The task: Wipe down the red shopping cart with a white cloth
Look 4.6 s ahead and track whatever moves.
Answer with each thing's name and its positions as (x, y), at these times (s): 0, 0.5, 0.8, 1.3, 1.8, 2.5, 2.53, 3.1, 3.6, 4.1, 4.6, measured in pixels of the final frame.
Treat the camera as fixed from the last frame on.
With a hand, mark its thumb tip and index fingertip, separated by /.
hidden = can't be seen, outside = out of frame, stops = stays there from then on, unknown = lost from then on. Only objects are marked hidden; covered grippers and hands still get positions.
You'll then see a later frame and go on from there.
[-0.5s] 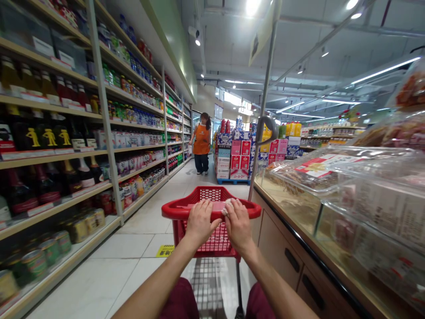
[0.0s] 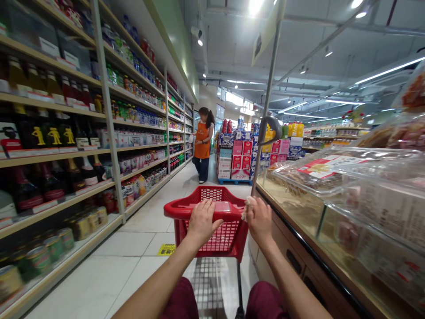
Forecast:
white cloth: (246, 209) (242, 205) (249, 204) (231, 212) (254, 203) (249, 203) (241, 206) (247, 201) (244, 197) (266, 202) (257, 209)
left hand: (221, 219)/(216, 203) (223, 218)/(218, 203) (223, 218)/(218, 203) (224, 218)/(218, 203) (224, 219)/(218, 203) (224, 220)/(219, 204) (224, 220)/(219, 204) (209, 213)/(201, 208) (216, 212)/(215, 211) (224, 220)/(222, 216) (227, 222)/(226, 223)
right hand: (244, 209)/(242, 199) (248, 209)/(245, 200) (248, 209)/(245, 199) (240, 211)/(238, 201) (247, 209)/(244, 200) (245, 209)/(241, 200) (243, 210)/(239, 200) (250, 203)/(246, 196) (246, 199)/(241, 191) (271, 205)/(266, 197) (262, 214)/(256, 209)

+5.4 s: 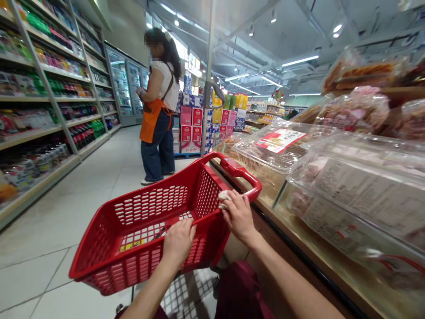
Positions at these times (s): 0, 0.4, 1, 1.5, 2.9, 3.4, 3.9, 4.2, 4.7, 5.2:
red shopping cart: (166, 229) (168, 224) (172, 225) (175, 219) (181, 217) (180, 217) (179, 218) (177, 216) (177, 209) (175, 203)
white cloth: (224, 198) (222, 201) (221, 200) (210, 206) (113, 253) (118, 247) (141, 234) (152, 229) (152, 225) (136, 226)
left hand: (192, 226)/(192, 224) (191, 224)/(192, 222) (192, 224)/(192, 221) (211, 213)/(209, 200) (123, 252)/(133, 235) (113, 259)/(123, 241) (126, 252)/(137, 234) (135, 245)/(146, 229) (144, 238)/(154, 223) (138, 235)/(148, 220)
right hand: (232, 203)/(230, 196) (235, 202)/(230, 196) (228, 201)/(224, 197) (218, 216)/(212, 200) (215, 209)/(210, 203) (213, 213)/(210, 205) (210, 212)/(207, 205) (208, 210)/(206, 204) (209, 204)/(207, 199) (206, 198)/(204, 194)

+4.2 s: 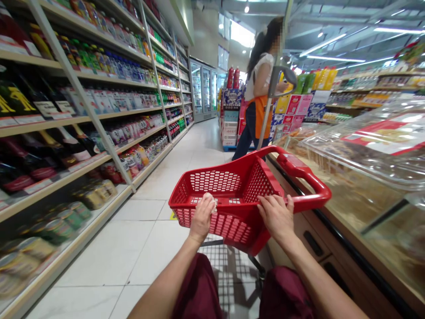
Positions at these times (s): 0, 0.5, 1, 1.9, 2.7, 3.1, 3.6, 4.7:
red shopping cart: (231, 199) (231, 193) (230, 188) (232, 188) (229, 188) (221, 192) stops
white cloth: (211, 203) (212, 200) (201, 197) (192, 197) (272, 202) (292, 179) (292, 187) (266, 226)
left hand: (200, 210)/(207, 201) (206, 208)/(213, 199) (202, 204)/(209, 195) (195, 203)/(201, 195) (263, 212)/(266, 195) (218, 203)/(222, 195) (218, 202)/(223, 195) (271, 235)/(264, 224)
right hand: (260, 203)/(258, 197) (262, 197)/(261, 192) (259, 191)/(257, 187) (261, 193)/(259, 188) (265, 204)/(268, 192) (293, 193)/(285, 185) (302, 199)/(292, 190) (270, 231)/(272, 220)

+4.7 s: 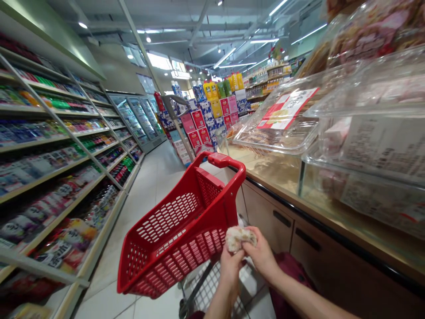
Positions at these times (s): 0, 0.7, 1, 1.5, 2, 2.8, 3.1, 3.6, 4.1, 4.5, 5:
red shopping cart: (183, 230) (176, 231) (175, 230) (181, 224) (186, 222) (188, 222) (191, 221) (194, 215) (196, 217) stops
white cloth: (239, 238) (227, 176) (231, 190) (239, 179) (243, 176) (242, 214) (236, 194) (228, 213) (222, 237) (187, 273) (169, 257)
left hand: (245, 245)/(238, 235) (176, 243)/(174, 236) (174, 245)/(174, 236) (179, 246)/(180, 234) (184, 243)/(184, 231) (186, 242)/(187, 230) (189, 242)/(190, 229) (189, 243)/(191, 228) (167, 264)/(170, 242) (141, 288)/(148, 256) (143, 284)/(151, 255)
right hand: (243, 242)/(242, 227) (231, 186)/(223, 176) (233, 196)/(226, 188) (240, 194)/(233, 185) (245, 192)/(238, 182) (243, 213)/(236, 206) (239, 204)/(231, 198) (231, 219)/(222, 216) (220, 243)/(211, 239) (180, 287)/(175, 286) (176, 278)/(168, 276)

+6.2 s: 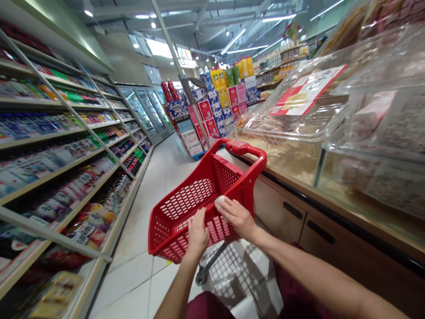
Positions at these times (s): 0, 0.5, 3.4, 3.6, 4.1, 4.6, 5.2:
red shopping cart: (205, 204) (204, 207) (196, 208) (196, 212) (198, 211) (196, 213) (195, 214)
white cloth: (220, 204) (240, 215) (223, 210) (247, 173) (253, 156) (238, 176) (241, 174)
left hand: (202, 229)/(205, 209) (212, 226)/(212, 205) (222, 214)/(220, 199) (213, 216)/(206, 200) (202, 230)/(200, 212) stops
right hand: (229, 222)/(220, 218) (241, 218)/(232, 212) (222, 217)/(222, 192) (246, 177)/(240, 165) (250, 167)/(242, 164) (248, 175)/(238, 171) (249, 174)/(240, 169)

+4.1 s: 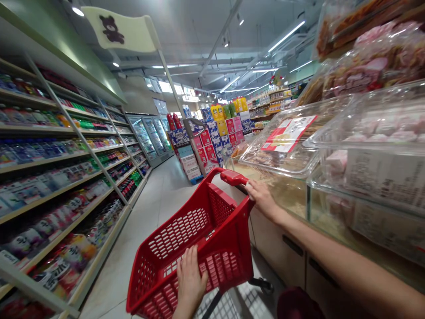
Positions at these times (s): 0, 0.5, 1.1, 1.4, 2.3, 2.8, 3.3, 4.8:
red shopping cart: (194, 246) (192, 249) (191, 250) (190, 250) (198, 251) (193, 251) (193, 248) (205, 243)
white cloth: (249, 187) (235, 208) (238, 205) (236, 203) (243, 204) (255, 198) (240, 239) outside
left hand: (197, 270)/(196, 248) (196, 272)/(195, 246) (196, 273)/(195, 246) (199, 271)/(197, 245) (197, 287)/(196, 256) (195, 285)/(192, 257) (194, 286)/(192, 256) outside
right hand: (246, 199)/(239, 195) (244, 206)/(235, 203) (246, 205)/(237, 200) (240, 209)/(230, 203) (251, 217)/(238, 208) (260, 216)/(251, 205) (247, 241)/(236, 236) outside

